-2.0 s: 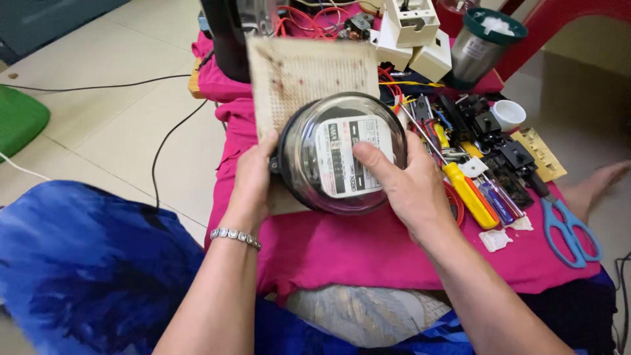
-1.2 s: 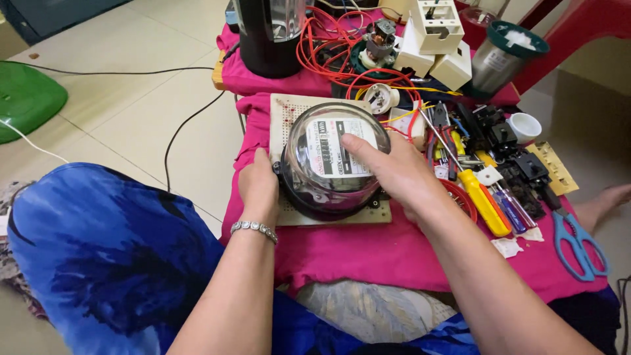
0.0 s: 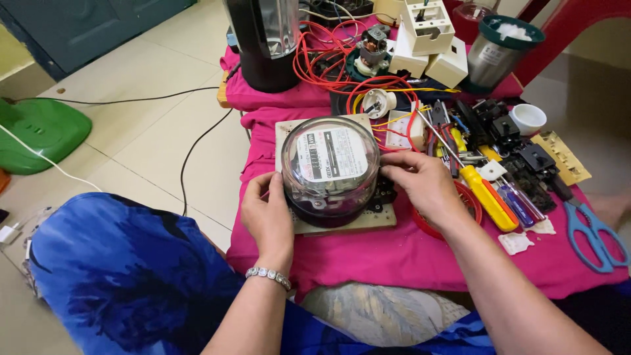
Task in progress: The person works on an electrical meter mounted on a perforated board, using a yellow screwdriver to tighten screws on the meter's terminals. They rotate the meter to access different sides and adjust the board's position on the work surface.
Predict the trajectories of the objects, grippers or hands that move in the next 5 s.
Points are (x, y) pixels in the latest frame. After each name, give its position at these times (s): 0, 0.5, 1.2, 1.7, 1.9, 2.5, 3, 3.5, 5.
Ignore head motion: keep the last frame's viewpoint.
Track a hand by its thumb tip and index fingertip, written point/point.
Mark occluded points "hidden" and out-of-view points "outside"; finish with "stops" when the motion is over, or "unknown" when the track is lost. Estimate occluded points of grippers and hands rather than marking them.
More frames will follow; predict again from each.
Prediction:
left hand: (279, 178)/(277, 174) (279, 175)/(276, 177) (272, 175)/(276, 174) (269, 171)/(274, 170) (278, 169)/(282, 167) (268, 163)/(291, 152) (266, 164)/(290, 153) (261, 165)/(289, 149) (270, 135)/(301, 143)
right hand: (384, 173)/(383, 159) (379, 169)/(379, 160) (390, 179)/(383, 166) (380, 183)/(381, 162) (383, 180)/(382, 160) (327, 208)/(365, 126) (326, 208)/(366, 130) (339, 226)/(380, 126) (341, 229)/(378, 134)

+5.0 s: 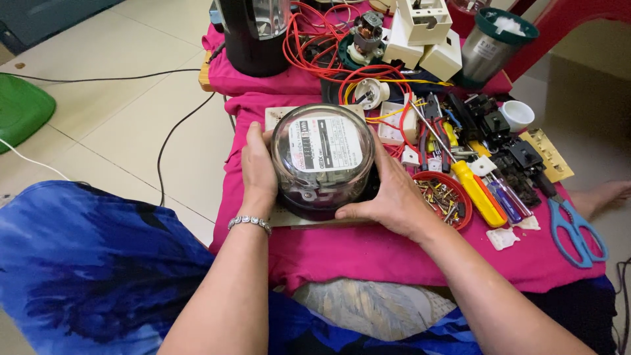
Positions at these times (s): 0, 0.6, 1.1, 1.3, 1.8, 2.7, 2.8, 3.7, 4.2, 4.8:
left hand: (255, 122)/(288, 132) (251, 122)/(290, 131) (263, 111)/(300, 118) (259, 113)/(295, 120) (262, 133)/(277, 134) (264, 159)/(264, 165) (263, 159)/(264, 167) (265, 157)/(268, 167) (266, 162)/(266, 169) (248, 156)/(267, 165)
right hand: (330, 223)/(369, 125) (329, 221)/(367, 126) (331, 207)/(372, 111) (329, 206)/(370, 109) (364, 183)/(370, 137) (381, 184)/(378, 169) (380, 184)/(378, 168) (371, 169)/(368, 145) (380, 166)/(377, 151) (387, 163)/(391, 136)

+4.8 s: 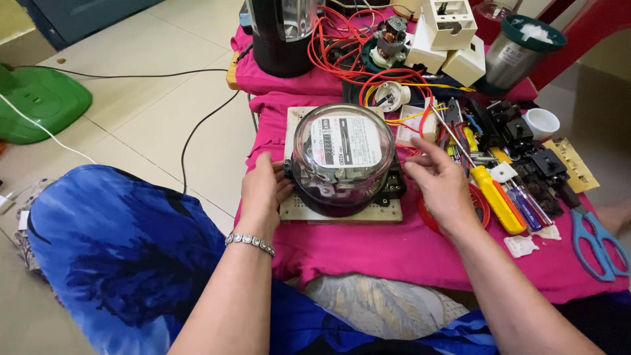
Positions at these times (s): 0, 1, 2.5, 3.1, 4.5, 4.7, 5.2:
left hand: (271, 153)/(288, 163) (283, 157)/(283, 164) (287, 161)/(285, 158) (285, 166)/(288, 163) (243, 162)/(251, 161) (239, 167)/(240, 167) (278, 158)/(281, 172)
right hand: (407, 168)/(413, 141) (398, 177)/(390, 158) (395, 177)/(392, 159) (397, 180)/(395, 163) (403, 190)/(403, 157) (406, 190)/(404, 158) (403, 160)/(398, 177)

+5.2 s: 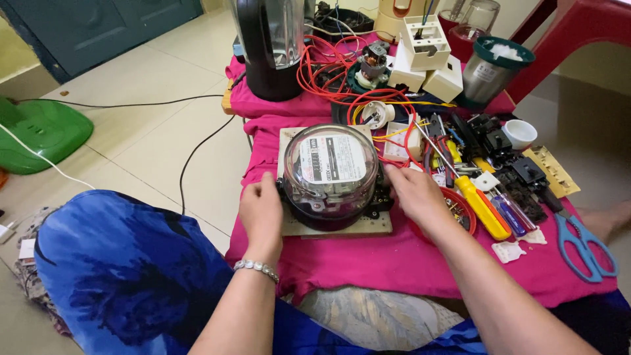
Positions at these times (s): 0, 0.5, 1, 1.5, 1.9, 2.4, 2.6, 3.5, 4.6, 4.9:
electric meter mounted on perforated board: (332, 178) (331, 180) (332, 179) (332, 180) (330, 179) (323, 173) (315, 171) (336, 159) (306, 155) (304, 160)
left hand: (268, 175)/(273, 188) (276, 177)/(279, 195) (260, 171)/(266, 184) (279, 201)/(274, 205) (276, 200)/(278, 194) (272, 197)/(276, 190) (268, 193)/(273, 179) (254, 158)/(247, 148) (231, 159)/(255, 159) (232, 167)/(252, 166)
right hand: (387, 170)/(386, 188) (376, 170)/(385, 183) (396, 168)/(400, 179) (385, 194)/(390, 197) (384, 187)/(389, 193) (375, 176)/(379, 184) (373, 144)/(375, 168) (390, 155)/(381, 160) (380, 198)/(378, 192) (398, 236)/(394, 238)

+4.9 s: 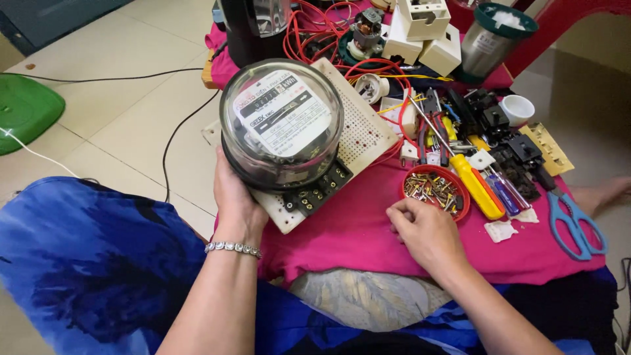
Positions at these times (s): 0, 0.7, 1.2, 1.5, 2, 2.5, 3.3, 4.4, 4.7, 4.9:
electric meter mounted on perforated board: (294, 136) (314, 159) (284, 163) (295, 166) (308, 167) stops
left hand: (215, 142)/(238, 142) (239, 141)/(250, 147) (220, 130)/(229, 138) (240, 140)/(242, 148) (232, 129)/(256, 146) (230, 126)/(259, 142) (225, 119)/(258, 121) (235, 122)/(262, 123) (232, 125)/(261, 129) (223, 124)/(257, 128)
right hand: (391, 216)/(387, 217) (414, 159)/(414, 157) (358, 193)/(360, 181) (368, 196)/(372, 184) (380, 206)/(397, 194) (382, 213)/(398, 189) (362, 244)/(385, 183) (361, 239)/(394, 182) (364, 241)/(391, 183) (364, 242)/(389, 185)

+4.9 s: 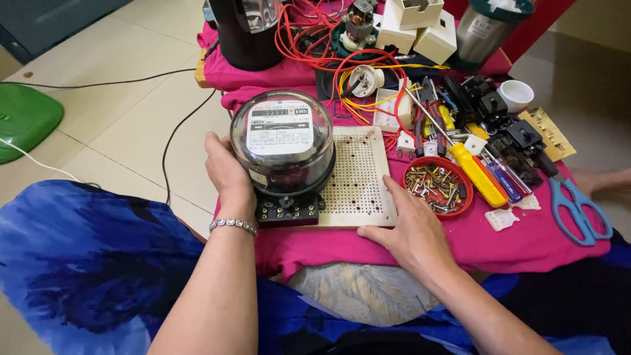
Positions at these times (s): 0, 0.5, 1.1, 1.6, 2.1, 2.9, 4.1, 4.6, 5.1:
small black circuit breaker: (524, 134) (524, 134) (524, 134) (524, 134) (524, 134) (524, 134) (526, 114) (374, 137) (360, 132)
left hand: (212, 124)/(248, 125) (217, 128)/(253, 130) (215, 118)/(243, 128) (211, 119)/(241, 120) (363, 162)/(376, 144) (399, 207)/(391, 172) (411, 184)/(401, 166) (388, 187)/(372, 160) (385, 195)/(357, 150)
right hand: (361, 236)/(385, 177) (362, 235)/(385, 180) (348, 229)/(374, 175) (351, 230)/(375, 179) (378, 215)/(376, 201) (432, 184)/(430, 179) (524, 124)/(543, 108) (375, 132)/(390, 131) (362, 143)/(375, 127)

